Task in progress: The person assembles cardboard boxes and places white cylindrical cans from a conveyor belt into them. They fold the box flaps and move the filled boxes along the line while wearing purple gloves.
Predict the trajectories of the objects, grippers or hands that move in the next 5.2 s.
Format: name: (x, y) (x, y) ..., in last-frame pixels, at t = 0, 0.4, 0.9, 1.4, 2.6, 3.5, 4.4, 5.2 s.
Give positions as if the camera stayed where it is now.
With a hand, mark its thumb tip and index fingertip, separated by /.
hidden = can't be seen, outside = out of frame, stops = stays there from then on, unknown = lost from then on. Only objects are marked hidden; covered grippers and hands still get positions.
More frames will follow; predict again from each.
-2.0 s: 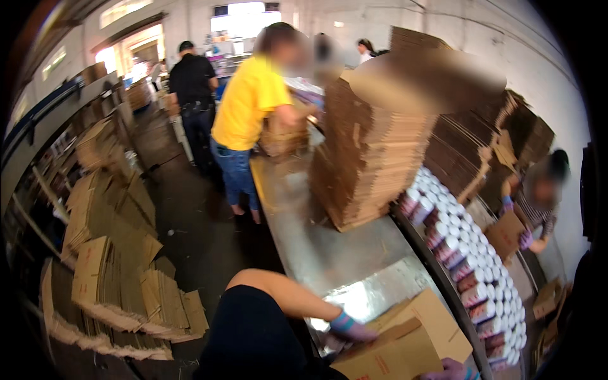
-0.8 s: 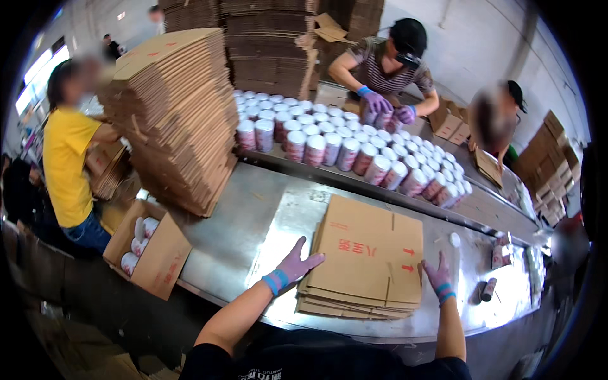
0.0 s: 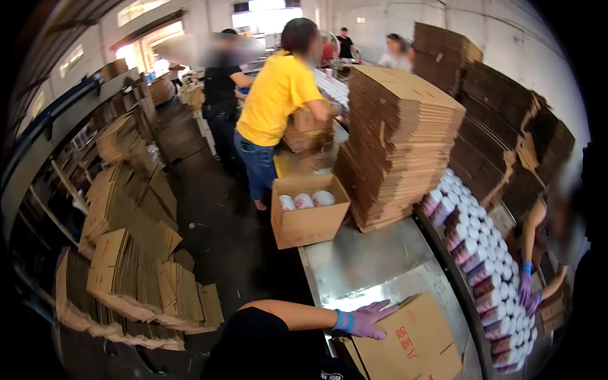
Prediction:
brown cardboard box: (410, 342) (472, 308) (446, 349) (432, 350) (431, 343) (444, 360) (364, 334) (396, 358)
bunch of white cans: hidden hidden hidden (499, 255) (501, 274) hidden (358, 340) (382, 344)
left hand: (387, 335)/(397, 311) (483, 289)/(499, 263) (450, 328)/(460, 319) (396, 349)/(407, 359) (478, 282)/(484, 272) (459, 332)/(445, 324) (291, 320)/(304, 319) outside/(424, 366)

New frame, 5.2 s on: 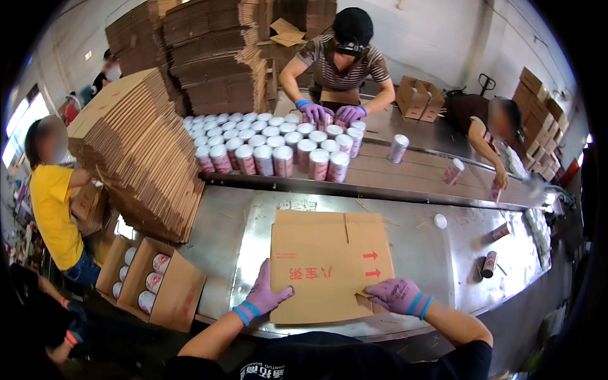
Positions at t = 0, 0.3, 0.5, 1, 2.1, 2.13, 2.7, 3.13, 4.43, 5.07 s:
brown cardboard box: (330, 269) (348, 246) (322, 228) (338, 259) (323, 229) (323, 229) (329, 244) (334, 242) (332, 284) (318, 303)
bunch of white cans: hidden hidden hidden (294, 155) (287, 153) (290, 154) (306, 179) hidden hidden hidden
bunch of white cans: hidden hidden hidden hidden (272, 118) (272, 118) (272, 118) (274, 147) hidden hidden
left hand: (289, 291)/(272, 258) (280, 263)/(290, 216) (284, 212)/(275, 175) (294, 268)/(296, 238) (281, 177)/(279, 151) (288, 182)/(287, 154) (313, 213)/(315, 222) (276, 160)/(270, 147) (327, 245)/(313, 252) (306, 294)/(303, 291)
right hand: (371, 300)/(367, 287) (414, 212)/(411, 181) (368, 277)/(374, 214) (380, 259)/(386, 219) (311, 182)/(302, 152) (316, 186)/(307, 155) (320, 207)/(317, 207) (285, 162)/(281, 145) (336, 276)/(337, 280) (346, 303)/(344, 300)

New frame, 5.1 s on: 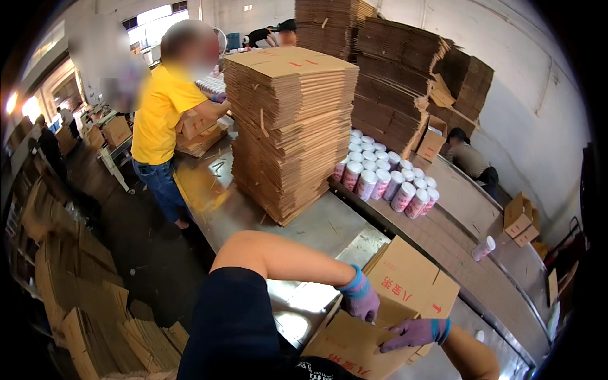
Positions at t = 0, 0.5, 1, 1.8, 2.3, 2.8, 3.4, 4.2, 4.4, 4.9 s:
brown cardboard box: (361, 340) (373, 334) (371, 344) (364, 347) (231, 238) (234, 231) stops
brown cardboard box: (416, 283) (416, 283) (416, 283) (416, 283) (416, 283) (416, 283) (376, 323) (421, 290) (423, 299) (390, 307)
bunch of white cans: hidden (377, 327) (381, 336) (365, 348) (229, 232) (232, 228) stops
left hand: (362, 328)/(358, 324) (351, 364)/(353, 360) (335, 316)/(339, 312) (325, 312)/(327, 314) (186, 254)/(203, 250) (340, 276)/(342, 271) (326, 320)/(323, 298) (409, 263)/(406, 224) (397, 268)/(404, 256) (336, 333)/(360, 325)
right hand: (386, 353)/(381, 350) (367, 375)/(356, 364) (347, 354)/(348, 331) outside/(359, 373) (251, 254)/(248, 230) (449, 317)/(466, 314) (373, 379)/(390, 354) (418, 340)/(429, 307) (439, 318)/(456, 295) (389, 366)/(408, 336)

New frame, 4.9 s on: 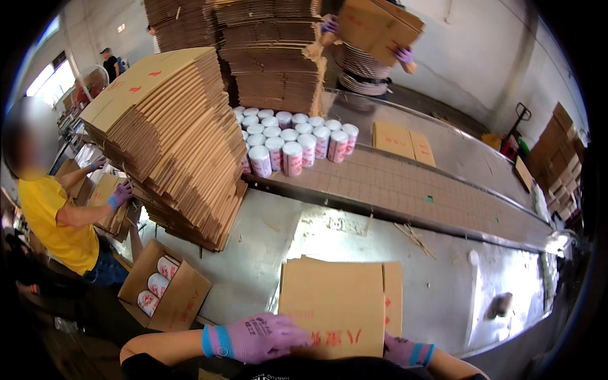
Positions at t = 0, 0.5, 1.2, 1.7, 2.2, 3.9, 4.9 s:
brown cardboard box: (333, 309) (327, 242) (327, 242) (327, 242) (327, 242) (354, 249) (348, 270)
bunch of white cans: (275, 158) (272, 154) (304, 160) (323, 209) hidden hidden hidden
left hand: (290, 354)/(312, 335) (272, 163)/(262, 136) (300, 187)/(300, 151) (323, 240)/(310, 236) (312, 170)/(309, 154) (268, 133)/(269, 134) (286, 276)/(280, 243)
right hand: (374, 349)/(378, 311) (275, 165)/(271, 134) (313, 187)/(307, 158) (327, 229)/(319, 222) (319, 163)/(315, 140) (373, 243)/(363, 255) (372, 244)/(365, 257)

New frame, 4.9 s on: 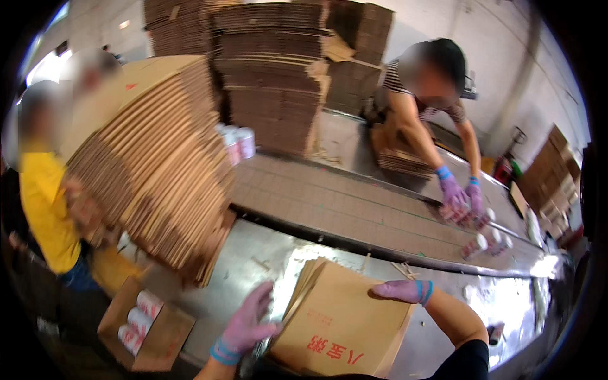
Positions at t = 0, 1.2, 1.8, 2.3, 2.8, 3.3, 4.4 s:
brown cardboard box: (347, 323) (180, 361) hidden hidden hidden hidden hidden
small stack of flattened boxes: (333, 321) (333, 321) (346, 324) (369, 330) stops
can with metal top: (496, 333) (496, 333) (496, 333) (496, 333) (485, 319) (474, 311) (467, 313)
white plastic lid: hidden (470, 293) (470, 293) (470, 293) (470, 293) (470, 294) (477, 310)
left hand: (278, 326)/(272, 287) (188, 373)/(193, 362) (257, 335)/(255, 317) (265, 332)/(256, 312) (446, 308)/(448, 286) (463, 300)/(463, 287) (462, 322)/(475, 302)
right hand: (371, 291)/(361, 300) (211, 346)/(201, 335) (382, 338)/(395, 322) (455, 327)/(461, 318) (478, 322)/(490, 310) (461, 321)/(470, 302) (449, 316)/(454, 300)

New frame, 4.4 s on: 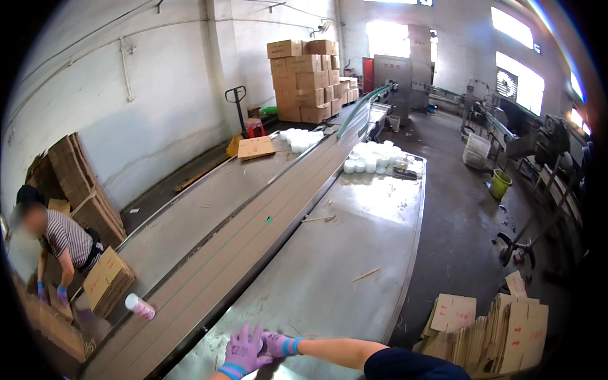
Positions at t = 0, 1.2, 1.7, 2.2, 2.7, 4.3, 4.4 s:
white can with red print: (141, 307) (187, 269) (85, 371) (85, 371) (85, 371) hidden hidden
stack of white plastic lids: (371, 167) (367, 159) (356, 192) (283, 337) outside (226, 368) (228, 365)
left hand: (266, 358)/(254, 330) (197, 247)/(177, 241) (260, 284)/(242, 286) outside outside unknown
right hand: (256, 359)/(245, 341) (362, 166)/(371, 170) (357, 202)/(360, 197) (271, 334)/(264, 321) (240, 351)/(239, 343) (248, 366)/(240, 350) (248, 363)/(241, 348)

